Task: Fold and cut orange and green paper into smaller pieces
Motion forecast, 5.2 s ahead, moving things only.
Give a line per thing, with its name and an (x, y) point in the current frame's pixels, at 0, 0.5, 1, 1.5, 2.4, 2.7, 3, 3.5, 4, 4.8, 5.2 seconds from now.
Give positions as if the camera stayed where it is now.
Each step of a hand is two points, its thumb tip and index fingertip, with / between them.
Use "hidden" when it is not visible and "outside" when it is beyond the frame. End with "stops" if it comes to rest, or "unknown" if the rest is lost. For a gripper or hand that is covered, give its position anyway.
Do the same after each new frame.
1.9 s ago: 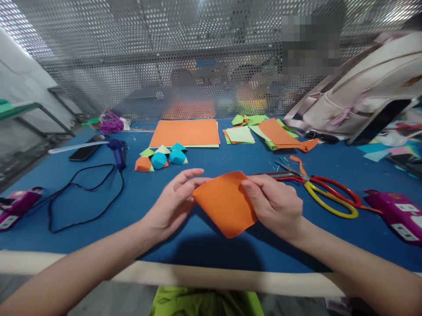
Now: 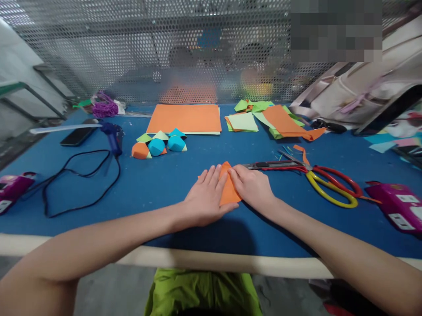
folded orange paper sheet: (226, 186) (221, 187) (229, 200) (230, 203) (214, 177) (213, 176) (211, 178) (203, 176) (206, 182) (211, 181) (210, 183)
left hand: (239, 205)/(225, 174) (206, 206)/(202, 181) (233, 175)/(226, 180) (221, 175)/(216, 181) (209, 164)/(206, 172) (204, 164)/(202, 172) (202, 166)/(200, 175) (195, 168)/(193, 178) (200, 180)/(214, 170) (213, 203)/(211, 173) (213, 208)/(212, 175)
right hand: (231, 171)/(233, 177) (231, 169)/(230, 175) (227, 173)/(228, 182) (230, 173)/(234, 182) (221, 173)/(225, 164) (232, 164)/(231, 167) (232, 170)/(225, 165) (197, 210)/(194, 182) (196, 214)/(191, 185) (221, 245)/(209, 204) (218, 227)/(211, 192)

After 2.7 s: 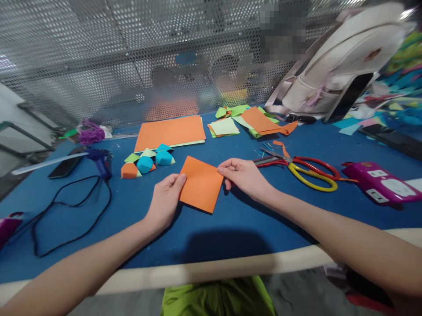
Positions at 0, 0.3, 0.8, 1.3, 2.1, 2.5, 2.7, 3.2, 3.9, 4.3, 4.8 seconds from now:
folded orange paper sheet: (201, 184) (199, 187) (194, 186) (197, 192) (202, 190) (201, 192) (202, 192) (201, 195) (191, 188) (191, 189) (197, 190)
red and black utility knife: (263, 161) (263, 161) (263, 161) (263, 161) (263, 161) (263, 161) (263, 161) (263, 161) (263, 161) (263, 161) (251, 166)
left hand: (189, 175)/(191, 183) (189, 177)/(190, 186) (184, 180)/(184, 189) (191, 191)/(203, 179) (207, 211)/(202, 182) (207, 216)/(203, 183) (207, 217)/(202, 185) (209, 216)/(203, 180) (204, 235)/(208, 201) (206, 278)/(210, 215) (190, 206)/(187, 181)
right hand: (216, 170)/(217, 173) (217, 176)/(211, 172) (191, 221)/(186, 193) (191, 225)/(184, 197) (219, 252)/(203, 212) (214, 234)/(204, 201) (214, 225)/(209, 191) (205, 218)/(201, 186) (207, 219)/(199, 195) (210, 227)/(199, 196) (262, 168)/(250, 159)

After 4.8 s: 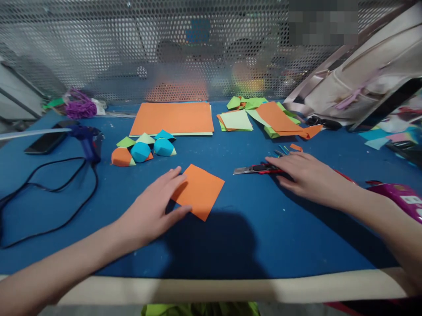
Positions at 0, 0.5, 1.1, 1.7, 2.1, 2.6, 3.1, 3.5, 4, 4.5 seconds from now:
folded orange paper sheet: (199, 190) (204, 191) (213, 193) (212, 196) (217, 198) (215, 197) (216, 192) (214, 195) (214, 196) (214, 199)
red and black utility knife: (262, 169) (256, 174) (250, 172) (261, 171) stops
left hand: (189, 209)/(188, 178) (201, 218)/(197, 174) (195, 217)/(212, 185) (192, 200)/(197, 187) (194, 210)/(200, 214) (202, 188)/(193, 193) (202, 186)/(188, 189) (201, 185)/(188, 186) (203, 185)/(188, 189) (195, 175)/(189, 169)
right hand: (277, 174)/(263, 161) (269, 181)/(258, 172) (247, 180)/(236, 170) (246, 198)/(231, 200) (251, 200)/(241, 203) (239, 191)/(240, 203) (239, 187)/(243, 201) (235, 194)/(239, 204) (231, 197)/(241, 207) (230, 201)/(242, 208)

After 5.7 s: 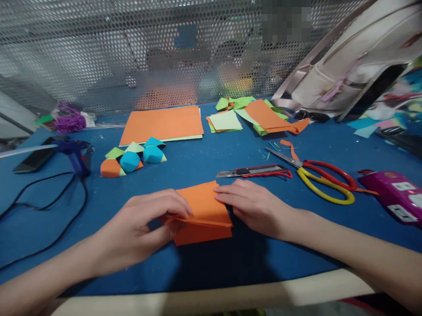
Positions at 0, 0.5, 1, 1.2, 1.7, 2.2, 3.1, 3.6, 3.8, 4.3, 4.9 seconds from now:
folded orange paper sheet: (203, 213) (203, 261) (188, 222) (195, 221) (196, 223) (192, 207) (193, 213) (194, 215) (194, 216) (199, 215) (199, 215)
right hand: (235, 202)/(215, 201) (236, 207)/(218, 207) (223, 214)/(204, 191) (218, 220)/(205, 206) (216, 223)/(214, 229) (216, 223)/(213, 225) (223, 227)/(219, 233) (221, 225)/(218, 230) (221, 226)/(217, 230) (215, 201)/(221, 210) (229, 221)/(221, 211)

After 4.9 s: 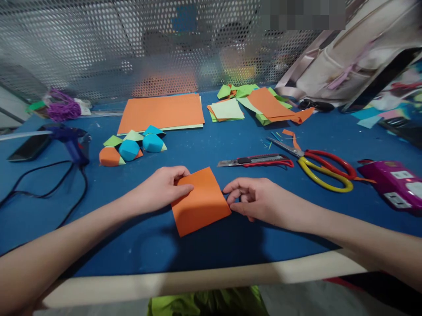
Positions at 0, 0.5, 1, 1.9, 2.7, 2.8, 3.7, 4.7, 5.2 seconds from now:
folded orange paper sheet: (200, 202) (196, 192) (201, 197) (210, 172) (199, 171) (200, 176) (205, 187) (197, 167) (197, 169)
left hand: (196, 186)/(190, 189) (192, 178)/(188, 175) (193, 186)/(191, 182) (171, 148)/(174, 154) (198, 188)/(202, 168) (196, 188)/(200, 169) (194, 189)/(198, 168) (182, 155)/(179, 147) (187, 157)/(181, 159)
right hand: (230, 207)/(222, 198) (226, 203)/(217, 185) (257, 165)/(247, 161) (225, 175)/(235, 179) (234, 180)/(223, 179) (233, 181)/(221, 180) (223, 184)/(218, 183) (214, 183)/(219, 190) (235, 171)/(231, 171)

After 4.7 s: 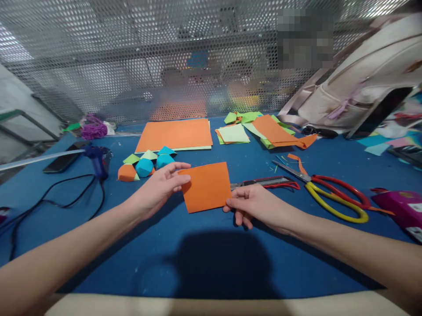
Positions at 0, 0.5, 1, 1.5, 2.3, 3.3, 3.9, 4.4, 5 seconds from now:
folded orange paper sheet: (206, 187) (207, 188) (207, 191) (209, 190) (208, 191) (214, 198) stops
red and black utility knife: (257, 182) (257, 182) (259, 178) (259, 188) (258, 197) (259, 198) (257, 200) (257, 202) (259, 205)
left hand: (194, 175)/(191, 167) (198, 177)/(192, 178) (197, 176)/(190, 177) (198, 176)/(192, 177) (199, 178)/(195, 180) (209, 190)/(222, 193) (212, 197)/(226, 190) stops
right hand: (222, 204)/(227, 211) (242, 193)/(238, 192) (269, 184)/(261, 179) (272, 197)/(259, 191) (270, 204)/(258, 198) (271, 203)/(257, 198) (271, 206)/(257, 201) (274, 210)/(257, 202) (274, 213)/(258, 205)

